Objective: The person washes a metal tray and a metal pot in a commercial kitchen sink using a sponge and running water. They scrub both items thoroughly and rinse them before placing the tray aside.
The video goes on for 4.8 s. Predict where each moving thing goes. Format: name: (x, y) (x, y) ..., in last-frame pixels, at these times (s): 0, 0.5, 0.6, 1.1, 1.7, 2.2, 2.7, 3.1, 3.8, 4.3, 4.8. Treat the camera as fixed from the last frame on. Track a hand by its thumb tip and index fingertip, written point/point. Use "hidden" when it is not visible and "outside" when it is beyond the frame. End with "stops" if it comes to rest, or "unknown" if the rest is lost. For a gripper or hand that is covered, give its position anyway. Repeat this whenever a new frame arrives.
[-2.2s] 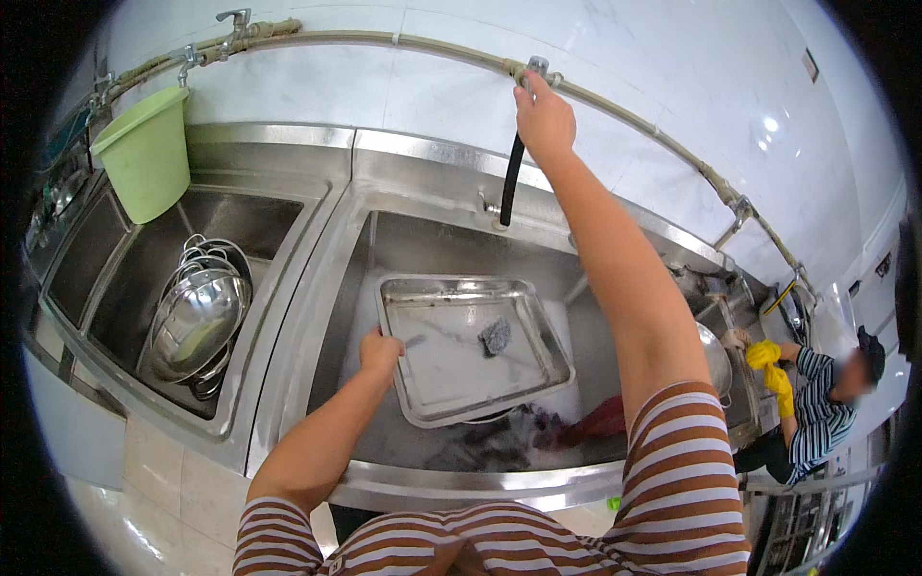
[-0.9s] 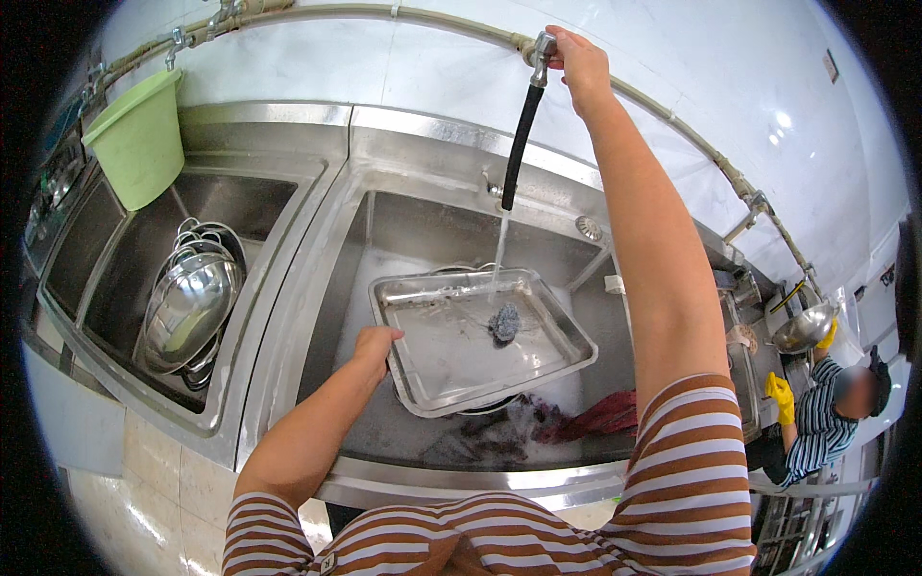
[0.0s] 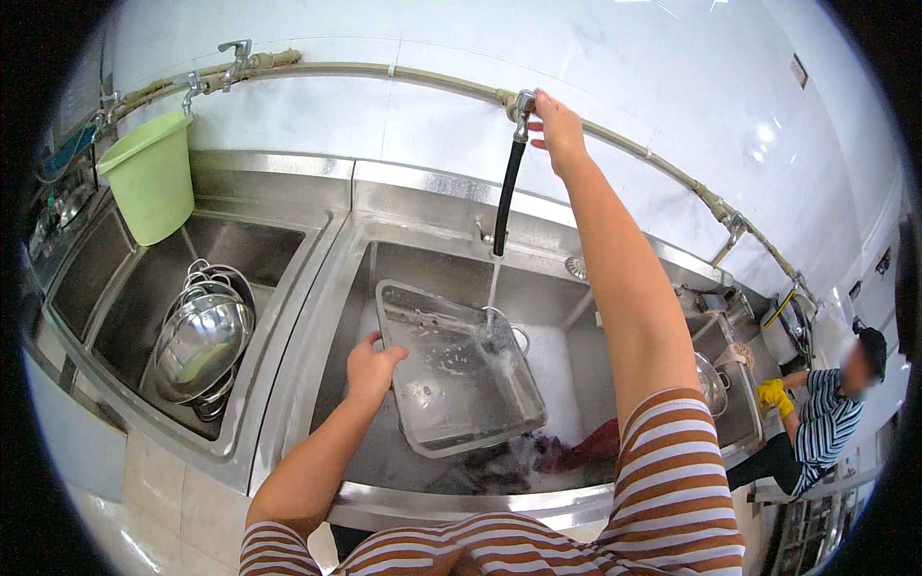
rectangular metal tray: (458, 370) (433, 352) (429, 349) (430, 332) (440, 320) (507, 340) (527, 359) (459, 336) (445, 326) (441, 307) (435, 337)
steel wool scrubber: (497, 336) hidden hidden hidden (529, 341) (611, 338) (629, 355) (562, 386) (523, 385) (525, 393) (516, 367)
left hand: (401, 352)/(383, 337) (391, 346)/(365, 316) (392, 346)/(367, 311) (382, 335)/(357, 292) (369, 336)/(362, 313) (420, 359)/(419, 353) (440, 367)/(439, 361) (383, 327)/(379, 317) (389, 330)/(386, 295) (388, 309)/(373, 253) (352, 340)/(348, 310)
right hand: (539, 98)/(529, 99) (480, 352)/(497, 332) (477, 358)/(500, 338) (483, 356)/(501, 346) (537, 325)/(539, 326) (614, 319)/(619, 323) (628, 339)/(627, 346) (562, 364)/(552, 368) (529, 370)/(521, 373) (520, 364)/(517, 372) (535, 334)/(518, 341)

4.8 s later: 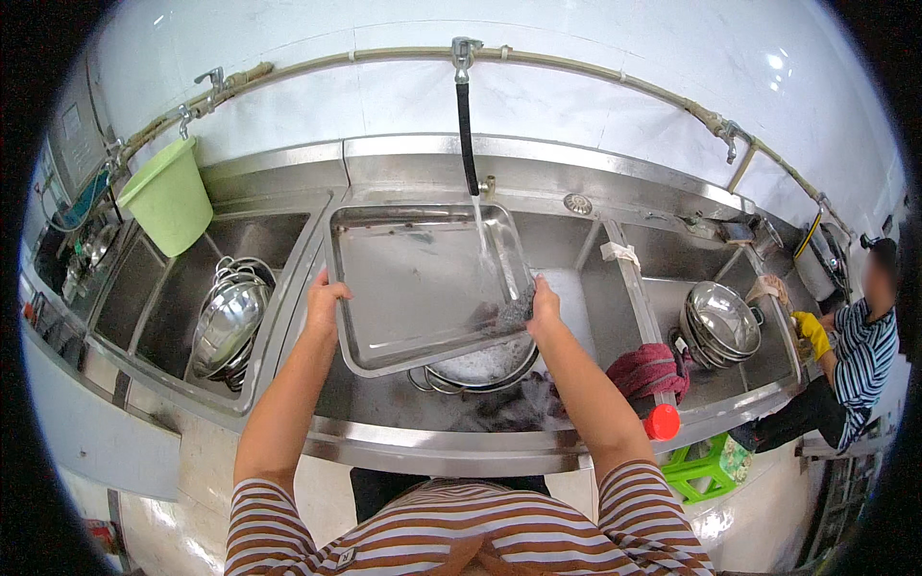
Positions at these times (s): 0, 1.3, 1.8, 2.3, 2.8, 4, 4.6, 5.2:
rectangular metal tray: (431, 285) (471, 329) (469, 326) (472, 324) (471, 324) (475, 328) (478, 325) (497, 346)
steel wool scrubber: (519, 308) (451, 329) (455, 331) (487, 315) (435, 338) (466, 288) (416, 347) (491, 313)
left hand: (347, 295)/(345, 270) (393, 337)/(394, 328) (395, 337)/(394, 329) (399, 333)/(398, 326) (398, 333)/(398, 325) (396, 338)/(396, 331) (409, 325)/(404, 330) (428, 341)/(423, 347)
right hand: (537, 274)/(522, 283) (457, 325)/(450, 316) (461, 328)/(461, 321) (487, 315)/(487, 312) (443, 345)/(436, 330) (468, 290)/(477, 284) (421, 348)/(412, 328) (488, 318)/(499, 304)

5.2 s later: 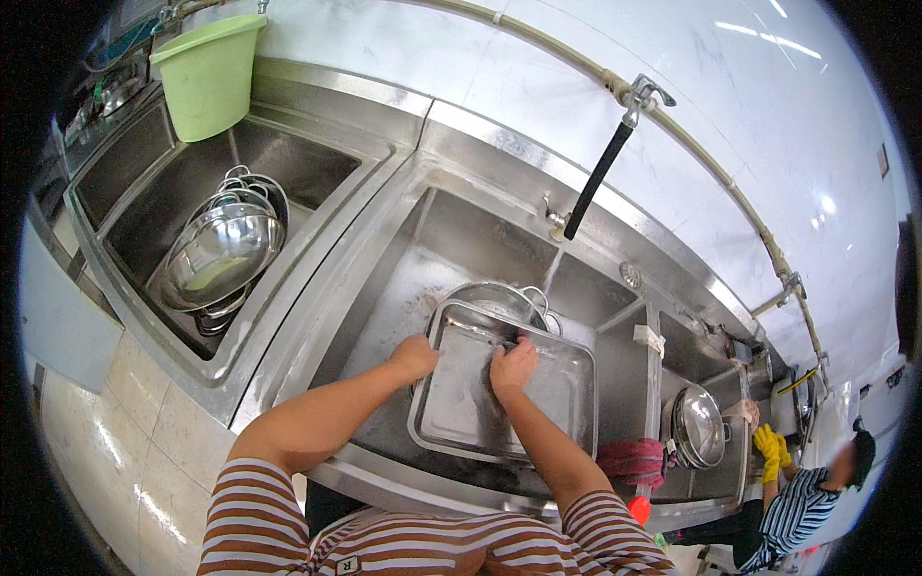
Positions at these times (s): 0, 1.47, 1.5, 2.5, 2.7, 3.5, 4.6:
rectangular metal tray: (506, 386) (506, 326) (516, 327) (564, 309) (555, 308) (484, 324) (475, 332)
steel wool scrubber: (506, 346) hidden hidden (641, 371) (630, 374) (565, 360) (558, 318)
left hand: (437, 355)/(426, 357) (420, 287)/(412, 281) (418, 285)/(411, 278) (436, 249)/(457, 264) (435, 255)/(433, 284) (402, 267)/(391, 288) (368, 322)/(387, 343)
right hand: (502, 349)/(517, 340) (592, 361)/(594, 361) (596, 354)/(599, 354) (661, 341)/(647, 335) (651, 338)/(633, 341) (565, 332)/(560, 338) (550, 287)/(556, 302)

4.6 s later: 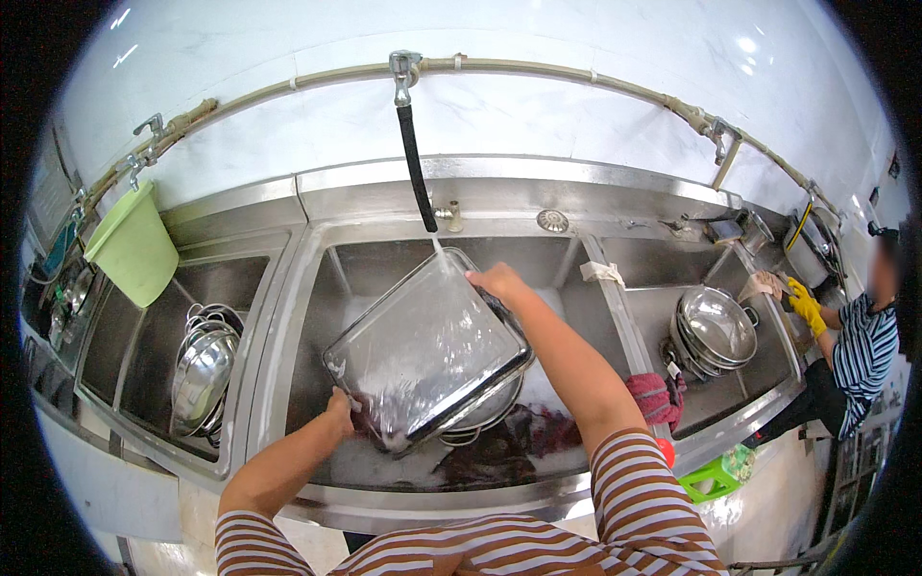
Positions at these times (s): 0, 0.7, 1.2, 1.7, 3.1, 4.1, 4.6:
rectangular metal tray: (426, 350) (444, 296) (517, 309) (492, 287) (334, 316) (408, 462) (359, 398)
steel wool scrubber: (493, 300) (540, 264) (620, 271) (607, 290) hidden hidden hidden
left hand: (339, 383)/(365, 394) (358, 308)/(371, 321) (427, 308)/(433, 325) (407, 257)/(410, 273) (233, 280)/(244, 303) (347, 486)/(315, 472) (323, 448)/(287, 418)
right hand: (466, 276)/(486, 285) (519, 234)/(525, 245) (596, 240)/(599, 251) (596, 262)/(592, 269) (482, 357)/(492, 343) (527, 387)/(512, 387) (498, 341)/(476, 355)

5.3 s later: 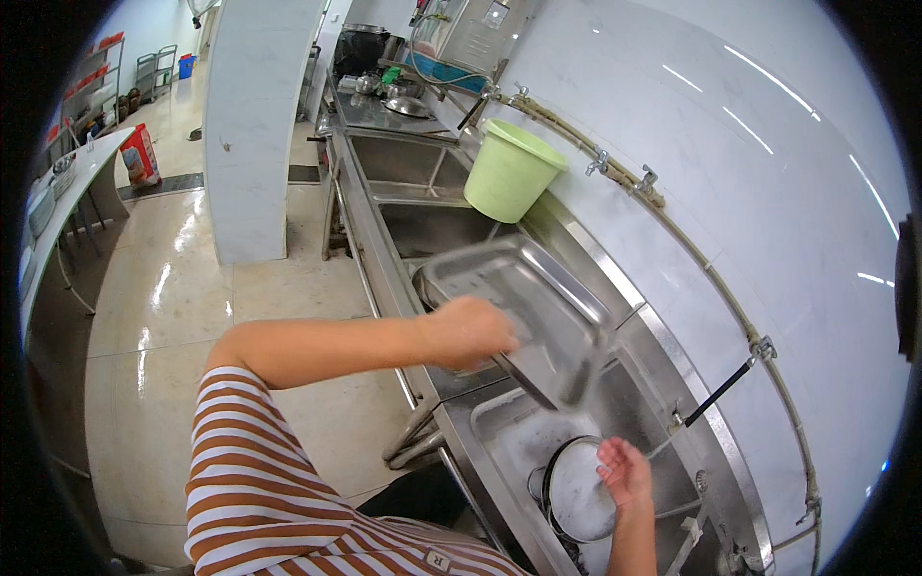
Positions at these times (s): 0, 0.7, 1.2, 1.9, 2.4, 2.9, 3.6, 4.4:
rectangular metal tray: (521, 317) (379, 205) (398, 212) stops
left hand: (483, 352)/(497, 347) (375, 240)/(379, 241) (471, 280)/(495, 263) (556, 489)/(569, 476) (515, 485)/(523, 476) (720, 375)/(720, 349) (763, 338)/(757, 330) (698, 398)/(697, 371)
right hand: (630, 445)/(618, 444) (591, 516)/(586, 516) (580, 520)/(576, 519) (583, 496)/(603, 491) (526, 504)/(527, 502) (560, 511)/(562, 503) (551, 516)/(552, 513) (552, 520)/(552, 516)

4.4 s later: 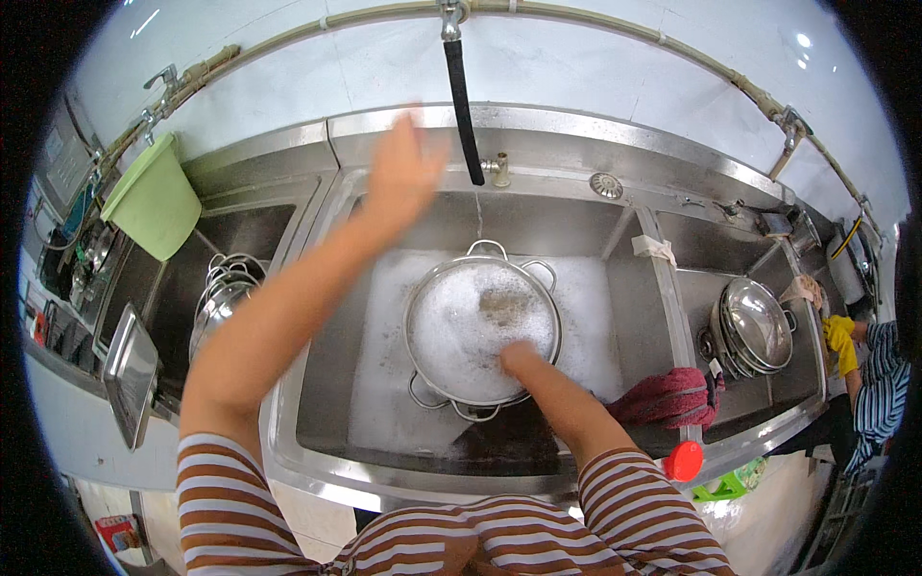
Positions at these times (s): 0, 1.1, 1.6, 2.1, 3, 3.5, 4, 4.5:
steel wool scrubber: hidden (448, 356) (421, 279) (420, 283) (417, 291) (445, 273) (471, 257) (454, 275)
left hand: (447, 149)/(414, 122) (424, 373)/(425, 380) (425, 369)/(423, 371) (422, 369)/(421, 369) (421, 341)/(415, 340) stops
right hand: (508, 367)/(507, 361) (444, 373)/(443, 348) (428, 291)/(422, 276) (482, 321)/(485, 315) (414, 296)/(427, 292) (494, 256)/(500, 258) (469, 260)/(479, 256) (491, 258)/(500, 255)

